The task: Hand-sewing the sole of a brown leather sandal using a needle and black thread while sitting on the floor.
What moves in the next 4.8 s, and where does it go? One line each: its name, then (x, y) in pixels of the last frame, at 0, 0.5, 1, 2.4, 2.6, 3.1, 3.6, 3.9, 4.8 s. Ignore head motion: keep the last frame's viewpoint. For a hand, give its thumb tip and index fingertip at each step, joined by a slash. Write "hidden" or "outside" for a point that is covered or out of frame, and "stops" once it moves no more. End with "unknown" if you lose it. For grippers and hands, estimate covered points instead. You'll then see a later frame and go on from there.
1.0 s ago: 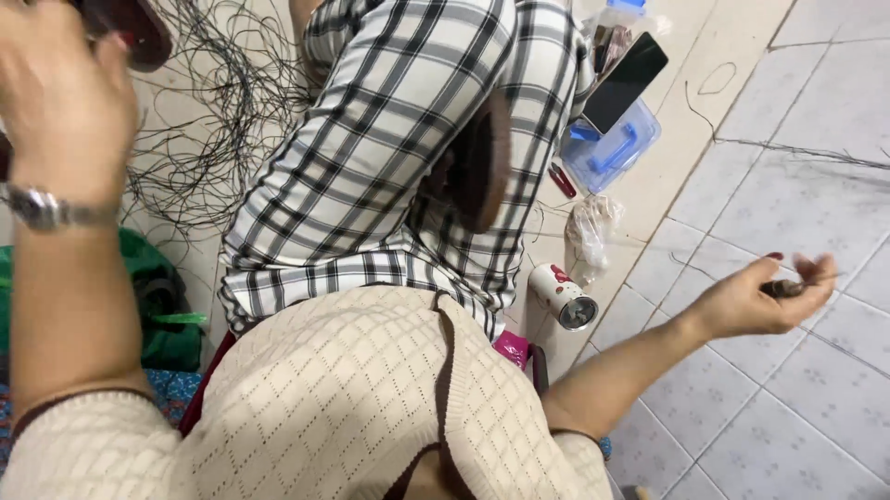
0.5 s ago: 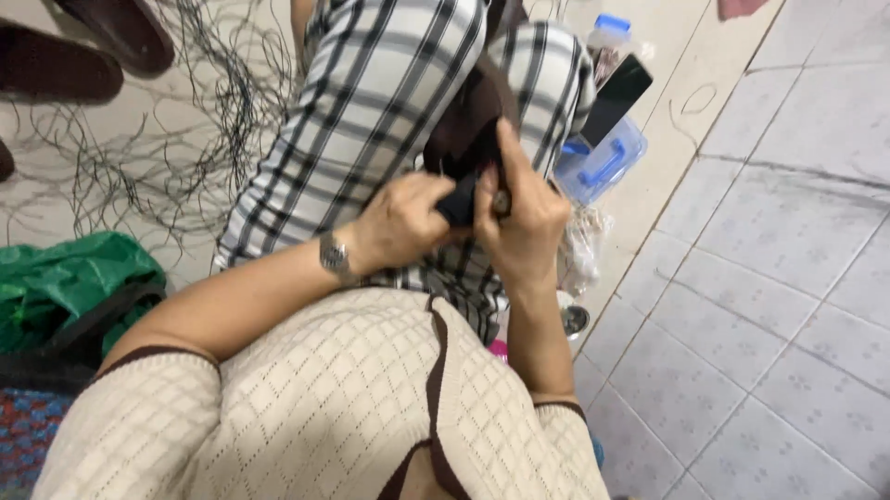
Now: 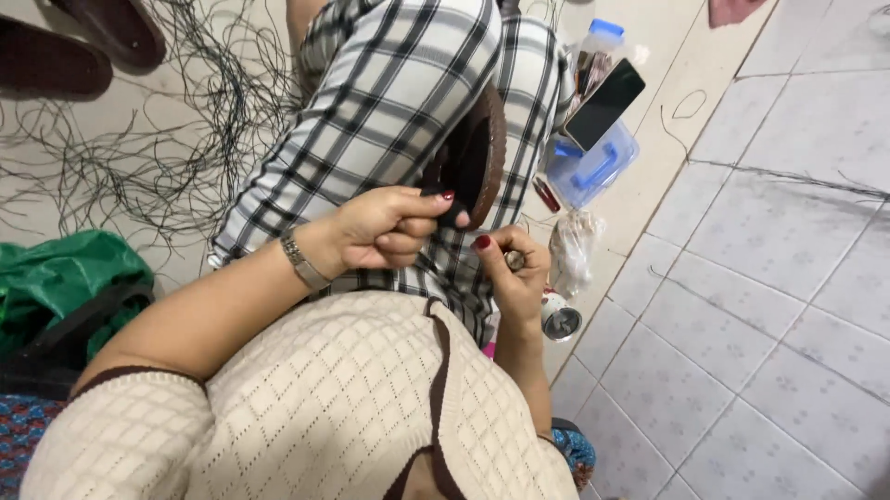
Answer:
brown leather sandal: (473, 156) (477, 148) (477, 148) (486, 143) (478, 162) (473, 167) (475, 160) (473, 166) (464, 162)
wooden-handled sewing awl: (513, 258) (453, 294) (526, 248) (506, 228) (504, 262) (489, 261) (533, 302) (528, 306) (743, 352)
black sewing thread: (466, 236) (433, 253) (433, 183) hidden hidden (465, 245) (485, 263) (480, 269) (646, 298)
left hand: (450, 199)/(416, 210) (430, 194)/(439, 215) (379, 165)/(309, 164) (468, 192)/(470, 176) (453, 235)/(429, 224) (429, 247)/(435, 230) (444, 240)/(455, 217) (452, 240)/(462, 205) (66, 19)/(62, 4)
right hand: (482, 240)/(481, 251) (442, 313)/(428, 288) (511, 251)/(490, 218) (505, 239)/(483, 206) (496, 261)/(482, 236) (490, 258)/(481, 244) (503, 305)/(506, 278) (485, 308)/(490, 301) (785, 358)/(802, 364)

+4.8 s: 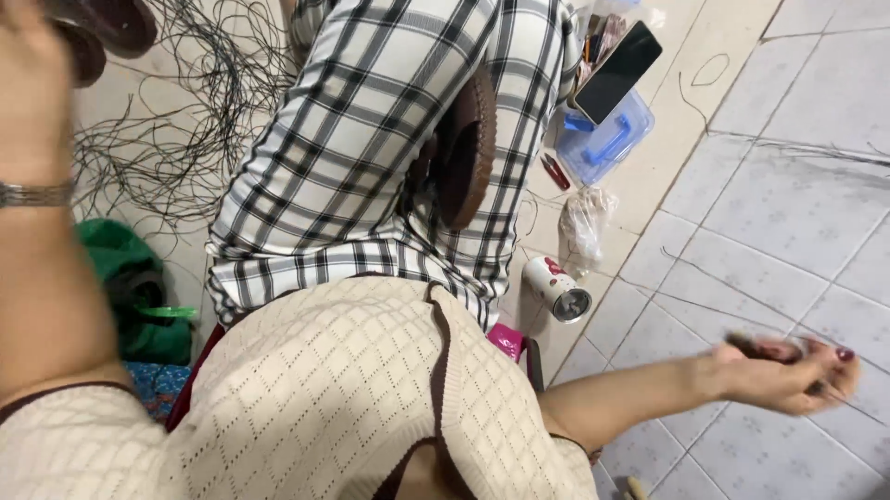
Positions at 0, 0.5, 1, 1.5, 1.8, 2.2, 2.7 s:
brown leather sandal: (464, 150) (473, 168) (469, 155) (469, 155) (478, 149) stops
wooden-handled sewing awl: (765, 347) (496, 275) (463, 288) (513, 250) (511, 253) (508, 246) (510, 244)
black sewing thread: (654, 294) (455, 252) (436, 265) hidden hidden hidden hidden
left hand: (44, 16)/(38, 1) (441, 230)/(408, 233) (438, 235)/(411, 229) (177, 78)/(128, 66) (451, 236)/(441, 199) (460, 211)/(470, 187) (467, 198)/(475, 176)
right hand: (811, 355)/(830, 361) (462, 260)/(466, 253) (453, 291)/(446, 283) (498, 257)/(478, 224) (506, 259)/(481, 221) (505, 259)/(483, 222) (498, 254)/(485, 223)

